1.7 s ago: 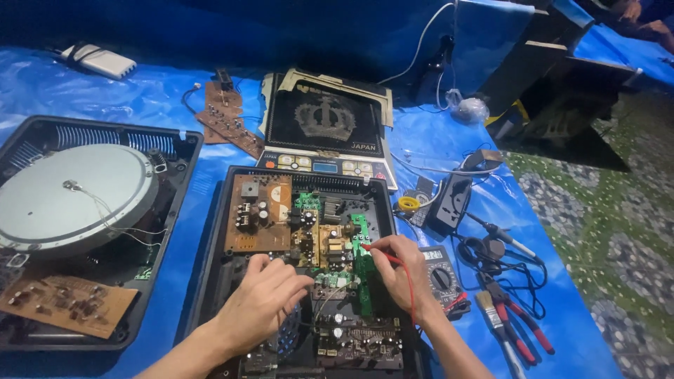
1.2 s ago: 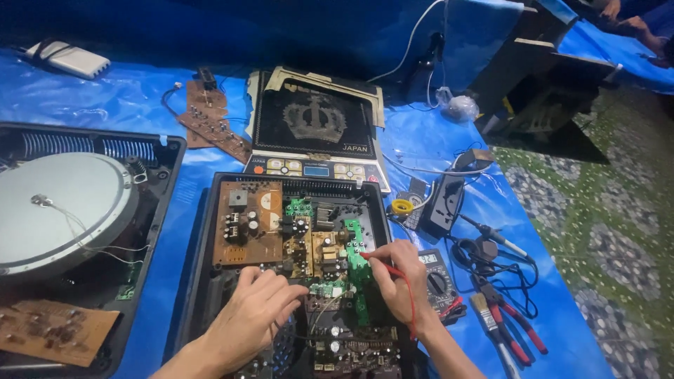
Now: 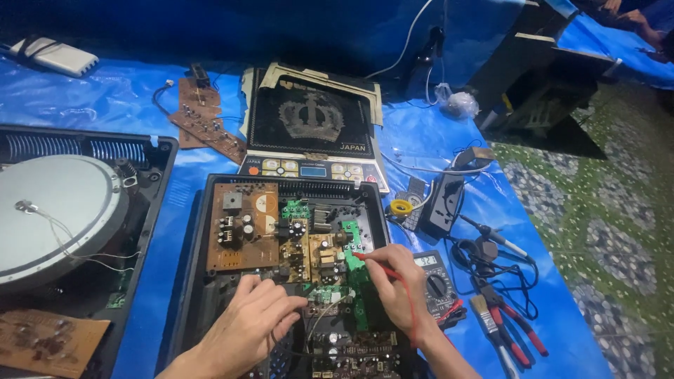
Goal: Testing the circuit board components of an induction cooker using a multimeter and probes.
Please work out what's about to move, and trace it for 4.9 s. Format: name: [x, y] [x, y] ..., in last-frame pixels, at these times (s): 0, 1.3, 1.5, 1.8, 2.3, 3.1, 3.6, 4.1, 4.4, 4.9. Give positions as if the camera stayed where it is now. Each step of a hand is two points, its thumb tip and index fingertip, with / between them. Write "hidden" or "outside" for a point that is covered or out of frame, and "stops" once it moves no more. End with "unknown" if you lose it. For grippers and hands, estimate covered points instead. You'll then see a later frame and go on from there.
red multimeter probe: [375, 264] [383, 261] [385, 259] [384, 259] [380, 267] [387, 274] [384, 276] [384, 262] [384, 264] [374, 275]
right hand: [369, 261]/[364, 263] [376, 256]/[374, 261] [380, 252]/[375, 257] [378, 253]/[375, 257] [372, 260]/[369, 267] [379, 266]/[379, 276] [377, 268]/[377, 280] [377, 255]/[375, 262] [376, 256]/[375, 261] [365, 269]/[366, 276]

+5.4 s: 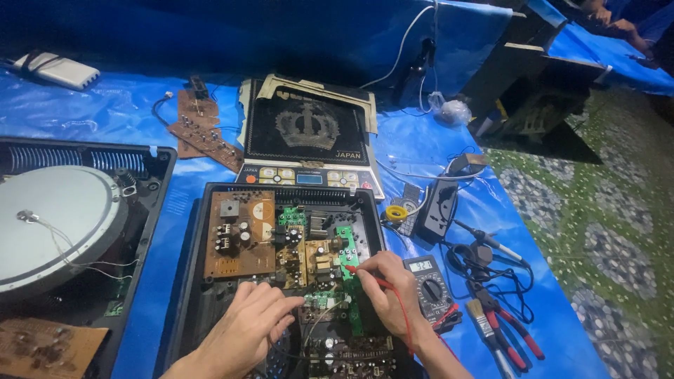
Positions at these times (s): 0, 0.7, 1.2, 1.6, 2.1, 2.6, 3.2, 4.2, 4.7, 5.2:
red multimeter probe: [370, 278] [369, 276] [374, 270] [372, 269] [373, 270] [372, 270] [373, 269] [378, 267] [378, 267] [370, 270]
right hand: [361, 271]/[361, 278] [361, 269]/[360, 278] [365, 265]/[363, 267] [363, 265]/[361, 265] [365, 265]/[361, 266] [363, 265]/[358, 266] [366, 265]/[364, 268] [370, 263]/[368, 264] [370, 262]/[367, 266] [362, 265]/[358, 265]

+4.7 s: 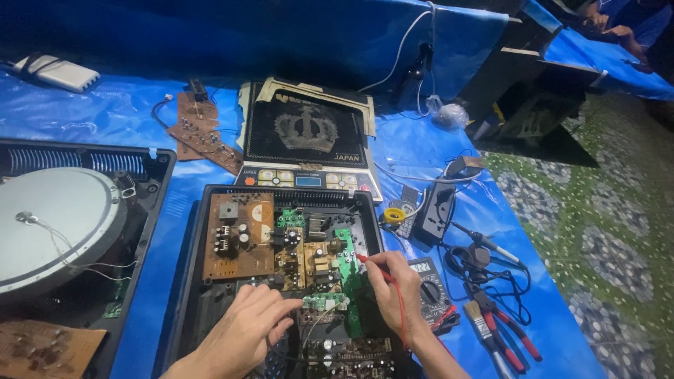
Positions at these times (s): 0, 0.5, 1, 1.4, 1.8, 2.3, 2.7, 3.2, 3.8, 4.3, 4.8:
right hand: [369, 263]/[365, 267] [360, 267]/[357, 267] [356, 273]/[351, 264] [366, 269]/[361, 268] stops

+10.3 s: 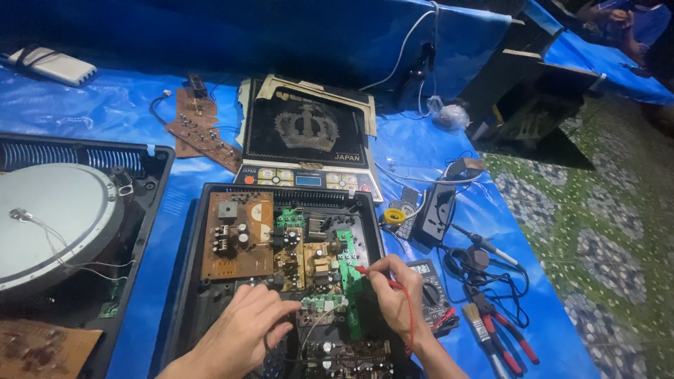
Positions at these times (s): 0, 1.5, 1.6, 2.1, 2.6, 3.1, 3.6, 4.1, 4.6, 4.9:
red multimeter probe: [377, 276] [379, 271] [379, 271] [376, 273] [373, 274] [374, 275] [370, 277] [369, 286] [364, 282] [371, 280]
right hand: [373, 272]/[368, 275] [376, 266]/[370, 271] [376, 266]/[369, 271] [370, 270]/[365, 273] [367, 271]/[362, 275] [367, 272]/[363, 273] [365, 276]/[360, 277] [360, 283]/[362, 287] [356, 280]/[355, 284] [365, 275]/[360, 278]

